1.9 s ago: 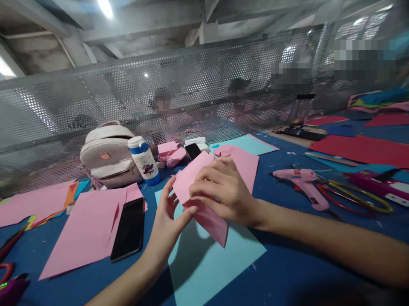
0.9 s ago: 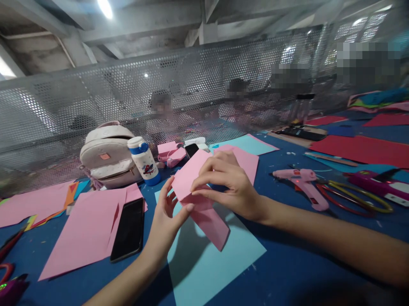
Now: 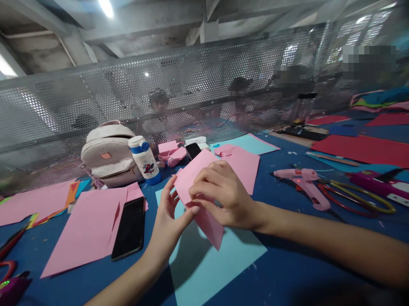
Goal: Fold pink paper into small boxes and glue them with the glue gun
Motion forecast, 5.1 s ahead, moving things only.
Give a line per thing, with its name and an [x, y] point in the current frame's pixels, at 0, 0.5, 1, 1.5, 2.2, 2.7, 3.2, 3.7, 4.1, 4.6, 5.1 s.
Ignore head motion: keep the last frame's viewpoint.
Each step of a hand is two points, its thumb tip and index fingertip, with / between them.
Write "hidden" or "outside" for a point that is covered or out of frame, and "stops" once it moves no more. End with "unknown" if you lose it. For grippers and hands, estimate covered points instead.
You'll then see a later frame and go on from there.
right hand: [193, 195]/[194, 198] [190, 197]/[195, 199] [189, 198]/[189, 197] [190, 197]/[191, 200] [189, 199]/[188, 199] [189, 200]/[191, 200] [189, 201]/[189, 203] [190, 200]/[192, 203] stops

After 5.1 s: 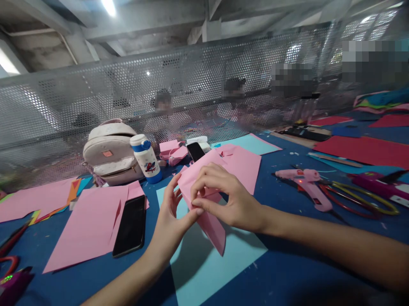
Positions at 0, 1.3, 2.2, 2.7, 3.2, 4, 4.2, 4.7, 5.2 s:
folded pink paper: [204, 197] [203, 196] [197, 192] [193, 190] [190, 190] [214, 218] [214, 223] [214, 225] [209, 215]
left hand: [201, 204]/[181, 174] [193, 193]/[179, 173] [178, 181]/[172, 172] unknown
right hand: [194, 198]/[196, 202] [201, 178]/[199, 181] [209, 163]/[211, 172] [211, 198]/[234, 218] unknown

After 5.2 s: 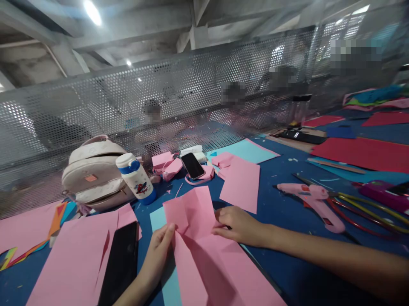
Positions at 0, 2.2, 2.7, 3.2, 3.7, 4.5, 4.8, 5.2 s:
folded pink paper: [208, 253] [178, 235] [177, 217] [185, 218] [184, 224] [187, 234] [188, 237] [192, 239]
left hand: [174, 223]/[175, 240] [166, 214]/[171, 212] [200, 260]/[201, 232] [186, 243]/[197, 238] [187, 242]/[197, 239] [175, 240]/[178, 219] [173, 239]/[178, 226] [175, 240]/[178, 228]
right hand: [211, 231]/[226, 233] [215, 230]/[209, 241] [209, 236]/[213, 245] [210, 242]/[201, 244] [198, 249]/[198, 241] [185, 238]/[186, 232] [189, 235]/[186, 224] [191, 233]/[189, 228]

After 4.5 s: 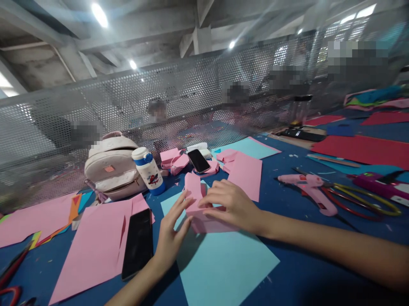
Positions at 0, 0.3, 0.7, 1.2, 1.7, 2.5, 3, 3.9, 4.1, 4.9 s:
folded pink paper: [202, 209] [203, 213] [206, 213] [208, 212] [210, 215] [204, 214] [203, 217] [197, 213] [199, 221] [201, 225]
left hand: [192, 215]/[194, 198] [190, 214]/[193, 204] [191, 214]/[194, 206] [191, 217]/[197, 209] [193, 223]/[197, 208] [190, 223]/[197, 214] [190, 223]/[194, 222] [196, 227]/[200, 233] [197, 227]/[199, 233] [199, 238]/[201, 233]
right hand: [201, 211]/[201, 208] [203, 211]/[201, 202] [205, 209]/[203, 205] [208, 209]/[208, 207] [208, 211]/[208, 209] [206, 214]/[208, 215] [206, 221]/[209, 219] [202, 225]/[203, 225] [206, 218]/[206, 220] [211, 220]/[212, 221]

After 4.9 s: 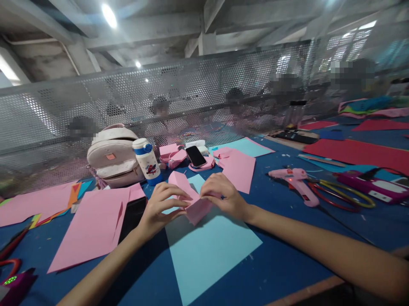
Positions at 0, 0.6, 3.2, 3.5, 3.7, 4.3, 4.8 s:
folded pink paper: [192, 200] [193, 213] [208, 195] [206, 192] [201, 190] [200, 192] [197, 192]
left hand: [189, 211]/[191, 206] [191, 216]/[191, 218] unknown
right hand: [201, 195]/[202, 198] [200, 202]/[201, 203] [218, 176]/[219, 179] [216, 173]/[217, 175] [214, 176]/[215, 179] [213, 195]/[212, 196] [214, 197]/[213, 199]

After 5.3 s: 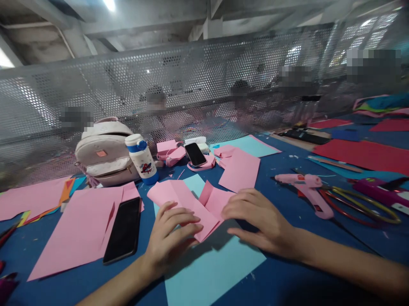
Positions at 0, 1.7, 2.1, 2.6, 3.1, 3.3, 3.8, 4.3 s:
folded pink paper: [194, 209] [195, 227] stops
pink glue gun: [309, 186] [298, 273] [281, 271] [272, 263] [270, 259] [270, 259] [273, 258] [276, 255]
left hand: [197, 237]/[202, 226] [197, 276]/[205, 268] [196, 273]/[204, 267] [195, 271]/[204, 266] stops
right hand: [228, 228]/[223, 219] [304, 299]/[289, 289] [288, 298]/[286, 305] [279, 283]/[274, 297] [275, 278]/[276, 296] [275, 280]/[277, 297] [278, 278]/[287, 303] [282, 278]/outside

